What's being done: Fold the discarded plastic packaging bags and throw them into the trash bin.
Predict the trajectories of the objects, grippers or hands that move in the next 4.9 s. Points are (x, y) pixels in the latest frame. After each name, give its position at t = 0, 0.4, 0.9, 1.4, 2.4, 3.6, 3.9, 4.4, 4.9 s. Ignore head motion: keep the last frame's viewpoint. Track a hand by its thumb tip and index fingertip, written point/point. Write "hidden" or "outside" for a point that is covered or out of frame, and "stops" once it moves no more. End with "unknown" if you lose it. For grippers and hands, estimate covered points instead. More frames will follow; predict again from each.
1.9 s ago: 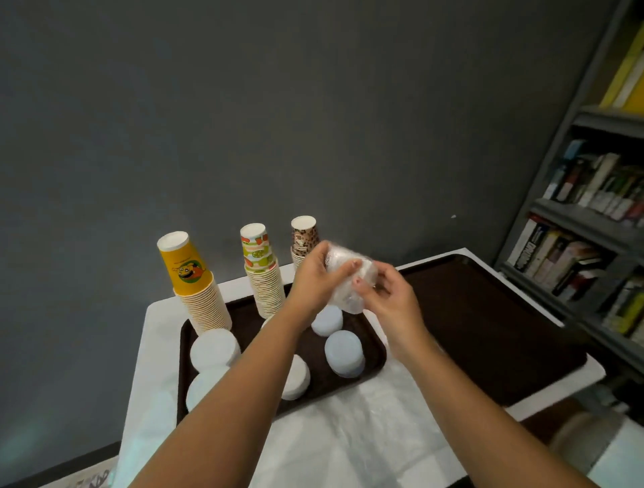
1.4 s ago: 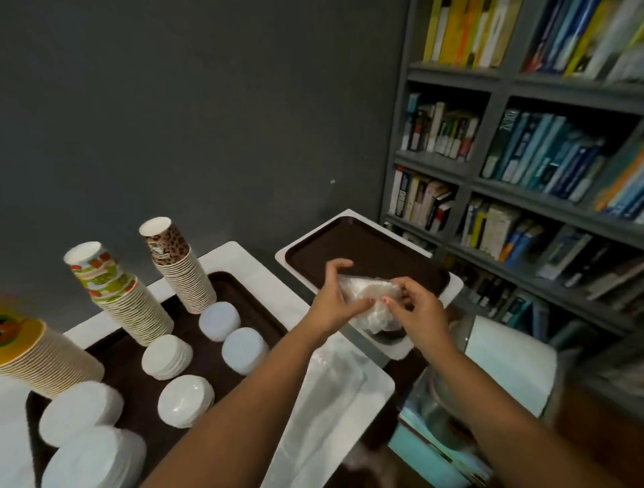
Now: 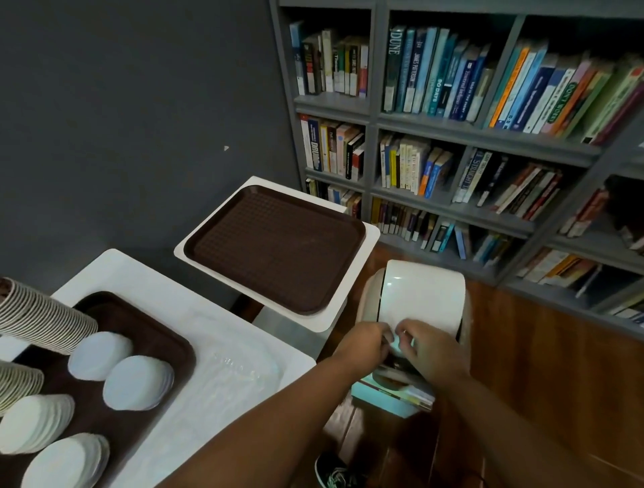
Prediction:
clear plastic bag: (206, 413) (206, 413) (206, 413) (206, 413) outside outside outside outside outside
left hand: (386, 341)/(389, 334) (299, 304)/(301, 301) (187, 388)/(181, 373) (198, 448)/(168, 398) outside outside outside outside outside
right hand: (398, 331)/(395, 328) (317, 319)/(315, 317) (221, 360)/(217, 356) (213, 387)/(201, 361) (43, 277)/(28, 285) outside outside outside outside

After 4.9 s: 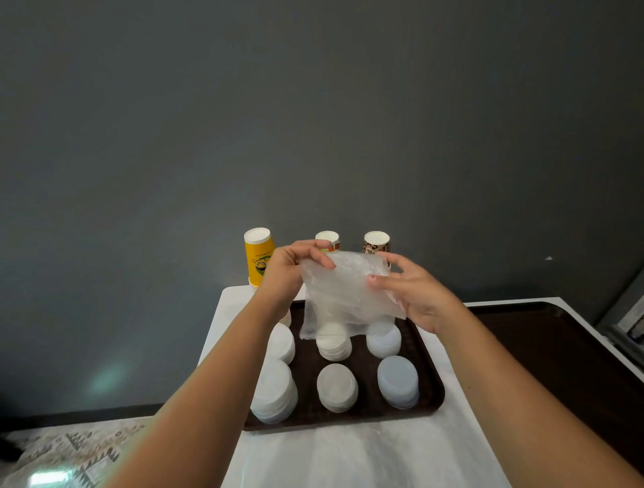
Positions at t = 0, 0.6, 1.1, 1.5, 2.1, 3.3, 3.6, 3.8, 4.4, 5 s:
clear plastic bag: (347, 291) (353, 280) (354, 279) (361, 313) (361, 279) (602, 486) outside outside outside hidden
left hand: (314, 272)/(337, 260) (341, 287)/(339, 272) (337, 276)/(344, 263) (339, 320)/(351, 308) (359, 286)/(368, 267) (601, 466)/(570, 428) outside outside outside outside/(604, 485)
right hand: (366, 277)/(370, 256) (371, 266)/(382, 243) (373, 286)/(373, 262) (392, 299)/(387, 298) (373, 270)/(390, 271) (600, 482)/(608, 465) outside outside outside outside

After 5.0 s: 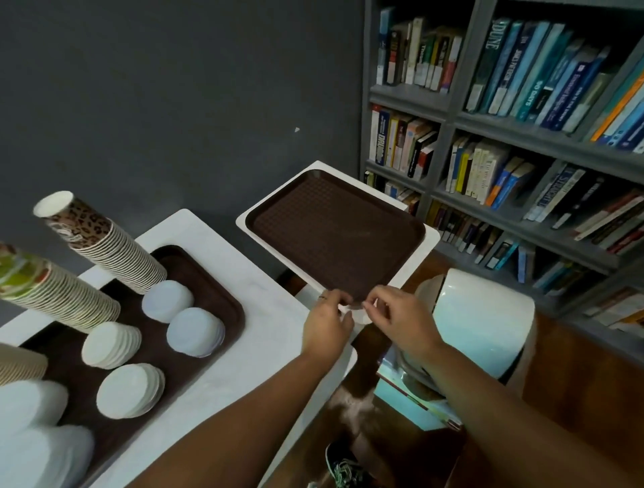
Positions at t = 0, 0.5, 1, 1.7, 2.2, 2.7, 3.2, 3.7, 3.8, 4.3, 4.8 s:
translucent plastic bag: (257, 362) (257, 362) (199, 403) outside hidden hidden outside hidden hidden hidden hidden
left hand: (352, 308)/(352, 296) (277, 346)/(264, 322) (252, 350)/(237, 322) (95, 307)/(144, 272) outside outside outside outside outside outside outside
right hand: (362, 305)/(367, 304) (280, 348)/(288, 308) (269, 316)/(260, 314) (128, 239)/(86, 268) (92, 245)/(12, 257) (9, 297)/outside (8, 241)/(13, 229) outside outside outside outside

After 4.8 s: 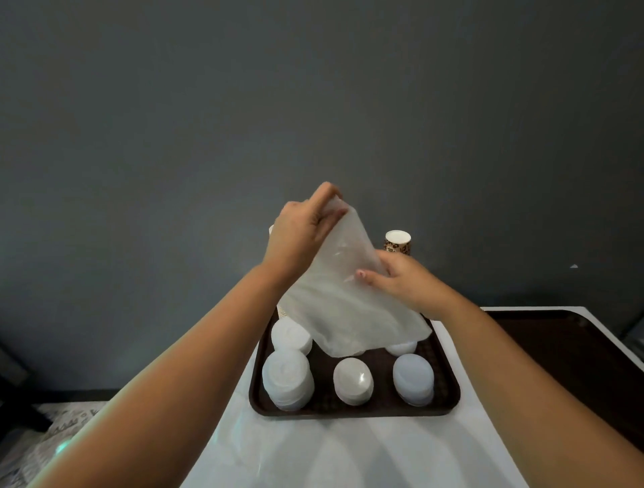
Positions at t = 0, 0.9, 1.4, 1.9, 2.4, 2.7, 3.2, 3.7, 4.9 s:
translucent plastic bag: (344, 290) (364, 263) (364, 280) (365, 282) (354, 271) (361, 262) (365, 258) (357, 270) (383, 282)
left hand: (344, 207)/(341, 202) (338, 250)/(344, 241) (327, 268)/(319, 268) (288, 273)/(303, 275) (353, 258)/(350, 255) (358, 246)/(355, 240) (352, 262)/(355, 244) (339, 249)/(337, 243) (358, 277)/(376, 256)
right hand: (354, 272)/(347, 262) (382, 258)/(378, 241) (401, 251)/(400, 251) (401, 252)/(399, 237) (384, 246)/(417, 207) (374, 261)/(401, 225) (377, 253)/(373, 232) (378, 260)/(382, 255) (405, 276)/(399, 273)

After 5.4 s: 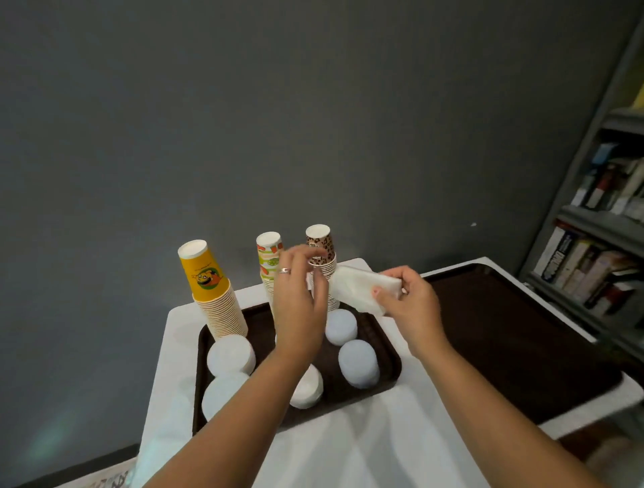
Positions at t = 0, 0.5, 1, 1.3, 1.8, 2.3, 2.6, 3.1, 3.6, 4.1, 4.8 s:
translucent plastic bag: (362, 289) (453, 337) (607, 446) outside hidden hidden hidden hidden hidden hidden hidden
left hand: (313, 264)/(321, 249) (460, 339)/(456, 324) (612, 442)/(590, 419) outside/(640, 487) outside outside (546, 414)/(552, 404) (382, 346)/(380, 328) (252, 365)/(247, 347) (150, 456)/(135, 440) (163, 475)/(129, 466)
right hand: (373, 290)/(378, 283) (460, 323)/(449, 317) (605, 436)/(617, 421) outside outside outside (573, 429)/(570, 425) (413, 360)/(405, 334) (289, 371)/(276, 349) (197, 447)/(176, 435) outside/(171, 472)

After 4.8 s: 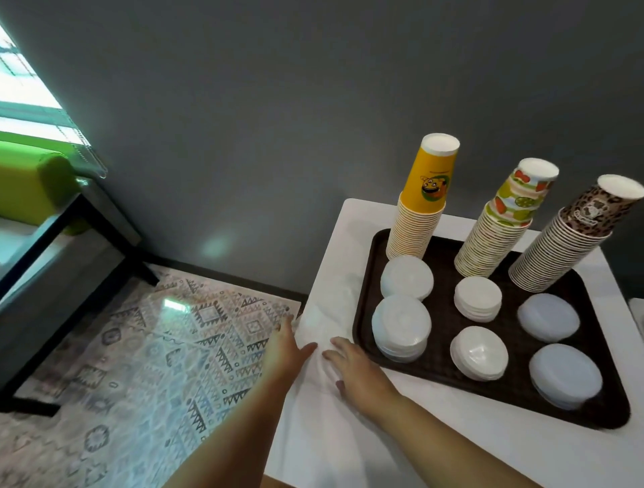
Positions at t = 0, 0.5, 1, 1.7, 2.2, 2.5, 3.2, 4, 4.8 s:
whitish translucent plastic bag: (317, 387) (321, 366) (357, 375) (510, 301) outside outside outside outside outside
left hand: (314, 341)/(289, 316) (300, 311)/(301, 317) (309, 258)/(307, 265) (440, 87)/(454, 110) (594, 226)/(552, 216) (591, 203)/(607, 205) outside outside/(632, 118) outside
right hand: (340, 374)/(323, 345) (335, 370)/(322, 335) (344, 328)/(340, 294) (480, 227)/(477, 204) outside outside outside outside outside

